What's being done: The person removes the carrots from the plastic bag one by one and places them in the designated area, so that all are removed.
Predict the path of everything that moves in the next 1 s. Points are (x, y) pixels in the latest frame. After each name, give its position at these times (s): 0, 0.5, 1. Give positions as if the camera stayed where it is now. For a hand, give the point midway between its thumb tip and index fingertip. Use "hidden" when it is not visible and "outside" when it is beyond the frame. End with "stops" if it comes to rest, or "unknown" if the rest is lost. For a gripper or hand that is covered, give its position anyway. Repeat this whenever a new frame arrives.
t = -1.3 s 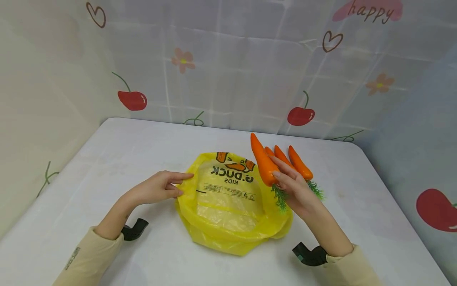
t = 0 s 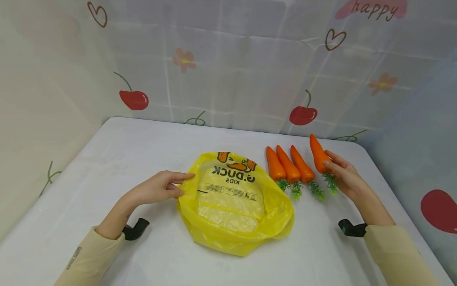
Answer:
orange toy carrot with green leaves: (321, 158) (319, 165) (316, 167)
right hand: (327, 156) (324, 163) (320, 165)

